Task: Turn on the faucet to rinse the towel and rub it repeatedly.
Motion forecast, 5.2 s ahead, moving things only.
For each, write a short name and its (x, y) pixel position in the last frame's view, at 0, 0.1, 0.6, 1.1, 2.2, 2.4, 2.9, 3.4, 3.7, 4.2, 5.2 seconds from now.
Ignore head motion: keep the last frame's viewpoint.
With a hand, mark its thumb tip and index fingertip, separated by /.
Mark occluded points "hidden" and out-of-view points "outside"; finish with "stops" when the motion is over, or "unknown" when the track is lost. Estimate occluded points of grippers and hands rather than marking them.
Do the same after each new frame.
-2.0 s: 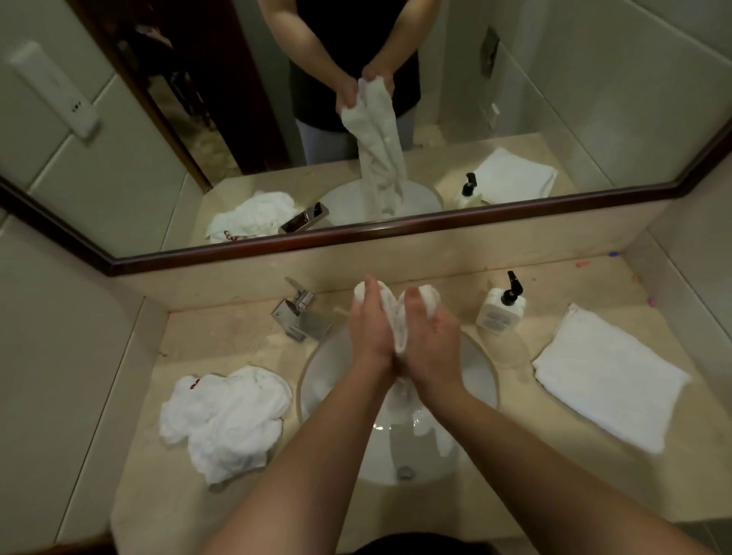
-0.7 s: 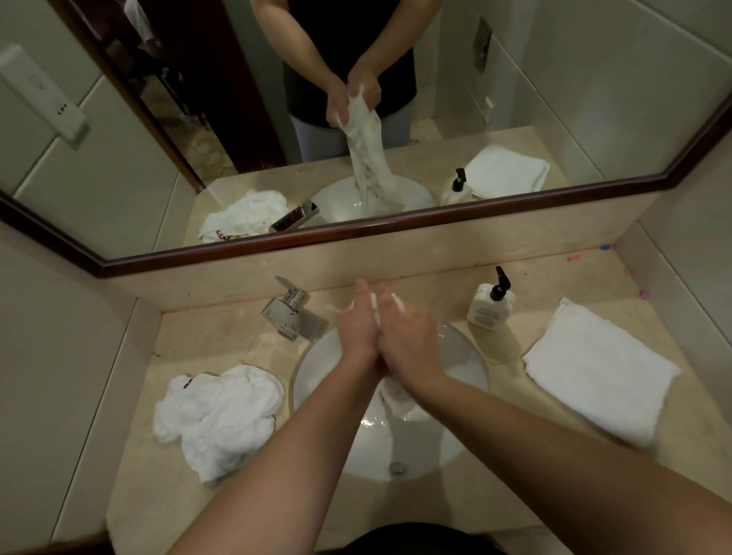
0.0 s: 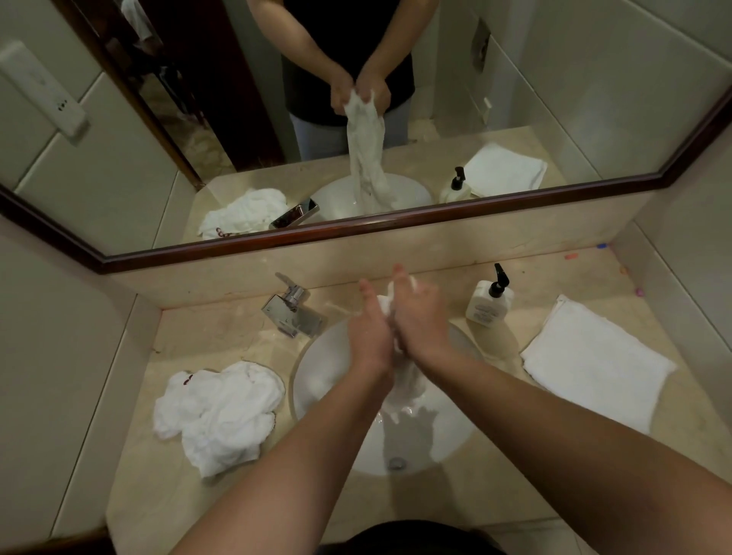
wet white towel with dark emblem: (399, 349) (388, 350) (399, 354) (381, 360) (402, 373) (403, 368) (396, 383) (383, 379) (382, 385) (393, 359) (378, 384)
left hand: (360, 275)/(400, 309) (358, 277)/(396, 307) (364, 276)/(395, 301) (363, 262)/(378, 294) (378, 281)/(408, 306) (366, 281)/(409, 307) (362, 287)/(405, 309) (352, 280)/(395, 303) (346, 284)/(384, 306) (353, 278)/(404, 297) (340, 295)/(386, 312)
right hand: (391, 268)/(384, 310) (387, 275)/(378, 312) (390, 260)/(378, 297) (380, 273)/(382, 317) (400, 277)/(389, 316) (394, 283)/(389, 323) (391, 285)/(387, 328) (388, 279)/(378, 316) (372, 284)/(368, 331) (383, 279)/(379, 311) (376, 296)/(374, 340)

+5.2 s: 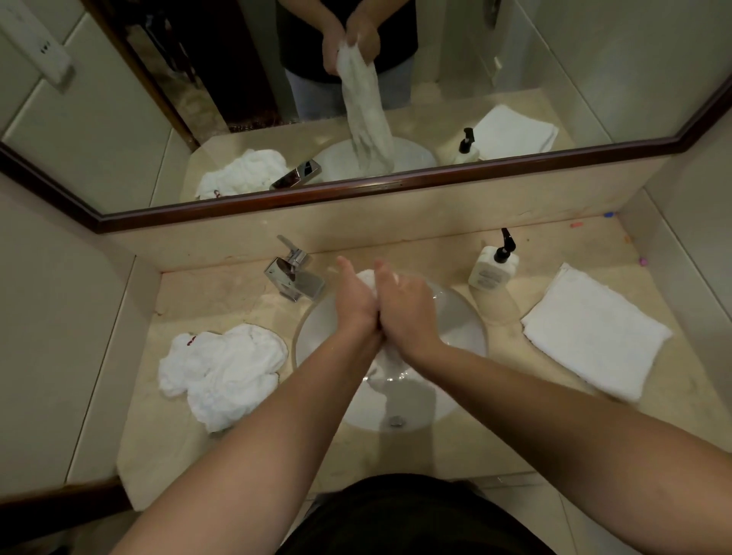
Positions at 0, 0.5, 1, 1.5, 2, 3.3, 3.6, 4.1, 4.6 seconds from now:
wet white towel with dark emblem: (384, 341) (344, 359) (348, 348) (372, 357) (392, 352) (393, 343) (395, 349) (382, 349) (356, 329)
left hand: (347, 253)/(393, 272) (314, 266)/(359, 291) (319, 272)/(328, 297) (348, 333)/(334, 326) (360, 347)/(354, 331) (351, 325)/(353, 331) (372, 335)/(368, 348) (351, 321)/(352, 333) (324, 288)/(317, 299)
right hand: (384, 254)/(382, 297) (349, 267)/(335, 309) (373, 284)/(386, 323) (412, 345)/(427, 348) (418, 339)/(430, 344) (404, 347)/(412, 350) (416, 336)/(421, 349) (405, 326)/(411, 330) (400, 300)/(395, 319)

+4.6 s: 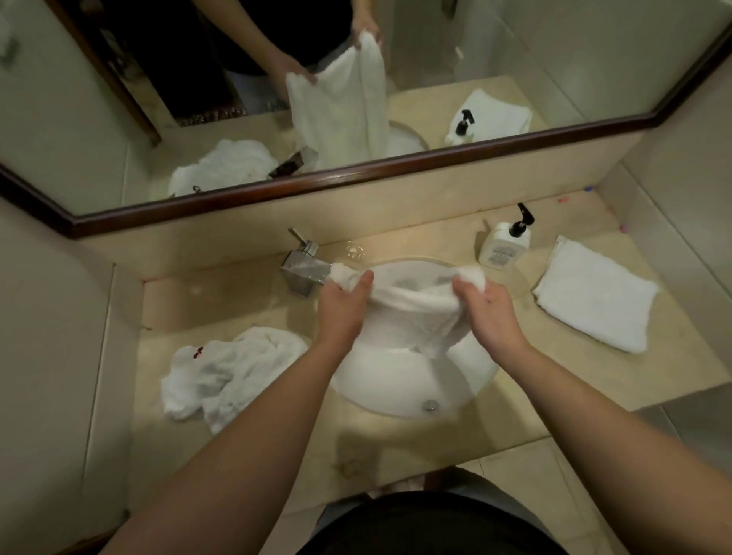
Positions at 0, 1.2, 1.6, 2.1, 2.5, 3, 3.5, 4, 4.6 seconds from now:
wet white towel with dark emblem: (412, 311) (422, 279) (447, 281) (459, 287) (439, 302) (448, 292) (453, 289) (448, 301) (459, 302)
left hand: (371, 273)/(364, 285) (389, 225)/(423, 249) (409, 227)/(439, 247) (402, 223)/(424, 249) (386, 224)/(411, 248) (399, 232)/(435, 251) (411, 217)/(441, 239) (402, 221)/(438, 246) (413, 213)/(443, 239)
right hand: (458, 276)/(451, 296) (431, 217)/(413, 250) (436, 210)/(428, 245) (474, 214)/(459, 254) (430, 225)/(433, 264) (432, 219)/(430, 253) (443, 208)/(439, 250) (442, 215)/(441, 265) (449, 219)/(443, 263)

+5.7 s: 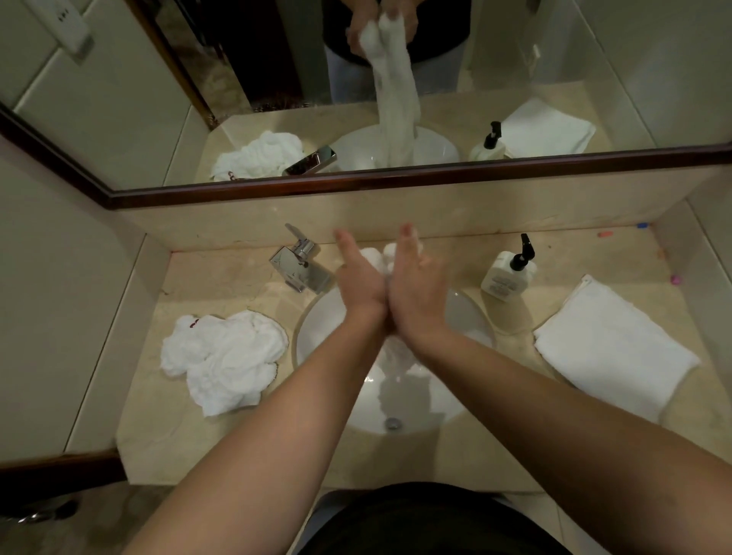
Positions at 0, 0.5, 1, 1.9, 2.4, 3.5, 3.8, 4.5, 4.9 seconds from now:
wet white towel with dark emblem: (391, 320) (407, 325) (386, 330) (400, 334) (398, 339) (395, 334) (397, 350) (403, 348) (405, 351)
left hand: (349, 222)/(389, 256) (359, 232)/(398, 276) (345, 234)/(391, 270) (354, 236)/(400, 268) (354, 244)/(396, 270) (371, 324)/(355, 316) (374, 335)/(356, 334) (390, 355)/(382, 359) (390, 341)/(385, 357)
right hand: (405, 226)/(385, 273) (407, 224)/(392, 274) (387, 236)/(376, 284) (402, 241)/(389, 290) (406, 243)/(387, 284) (422, 330)/(437, 316) (416, 332)/(434, 328) (428, 346)/(440, 348) (433, 341)/(436, 351)

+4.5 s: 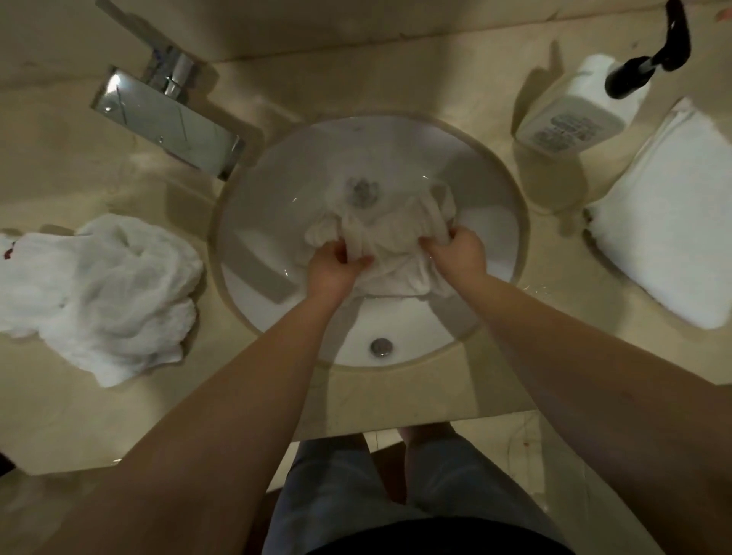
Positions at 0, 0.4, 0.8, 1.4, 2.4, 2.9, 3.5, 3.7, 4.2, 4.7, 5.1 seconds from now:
wet white towel with dark emblem: (387, 243) (391, 248) (397, 255) (435, 210) (416, 234) (433, 220) (413, 220) (349, 212) (418, 214) (360, 203) (389, 185)
left hand: (368, 255)/(357, 262) (368, 237)/(359, 255) (327, 227)/(329, 247) outside/(317, 89) outside/(351, 75) outside/(358, 43) outside/(415, 107) outside/(330, 70) outside/(434, 84) outside/(375, 79) outside/(385, 59)
right hand: (423, 237)/(439, 236) (434, 233)/(436, 245) (459, 224)/(459, 251) outside/(535, 11) outside/(429, 102) outside/(450, 64) outside/(425, 104) (358, 12)/(348, 184) outside/(392, 103) outside/(337, 73) outside

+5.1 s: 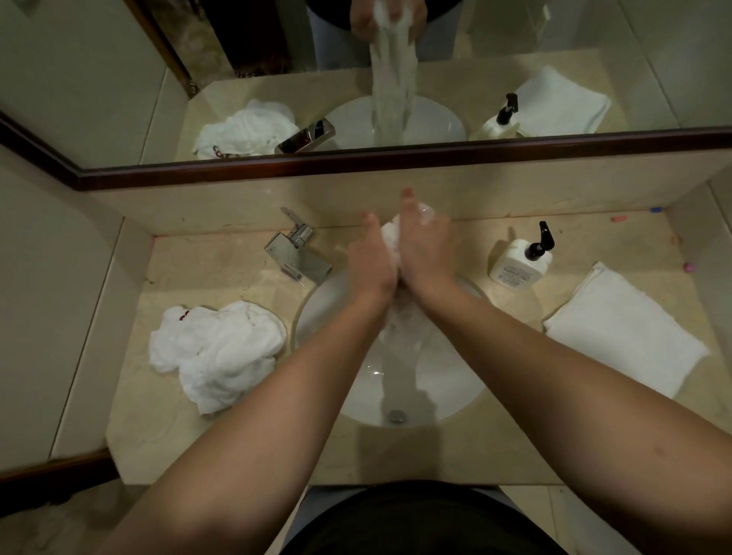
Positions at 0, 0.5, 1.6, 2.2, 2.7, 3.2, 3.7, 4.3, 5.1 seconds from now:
wet white towel with dark emblem: (399, 286) (409, 270) (395, 285) (400, 301) (400, 335) (393, 336) (394, 334) (404, 342) (410, 312)
left hand: (361, 210)/(401, 244) (358, 202)/(412, 223) (354, 210)/(411, 233) (356, 238)/(372, 257) (363, 288)/(355, 298) (362, 327)/(364, 322) (360, 347)/(360, 350) (370, 333)/(374, 342) (356, 286)/(358, 290)
right hand: (401, 191)/(390, 235) (422, 183)/(407, 231) (394, 200)/(390, 249) (409, 245)/(412, 285) (424, 317)/(439, 315) (415, 330)/(429, 320) (433, 340)/(436, 346) (432, 326)/(427, 327) (437, 270)/(438, 252)

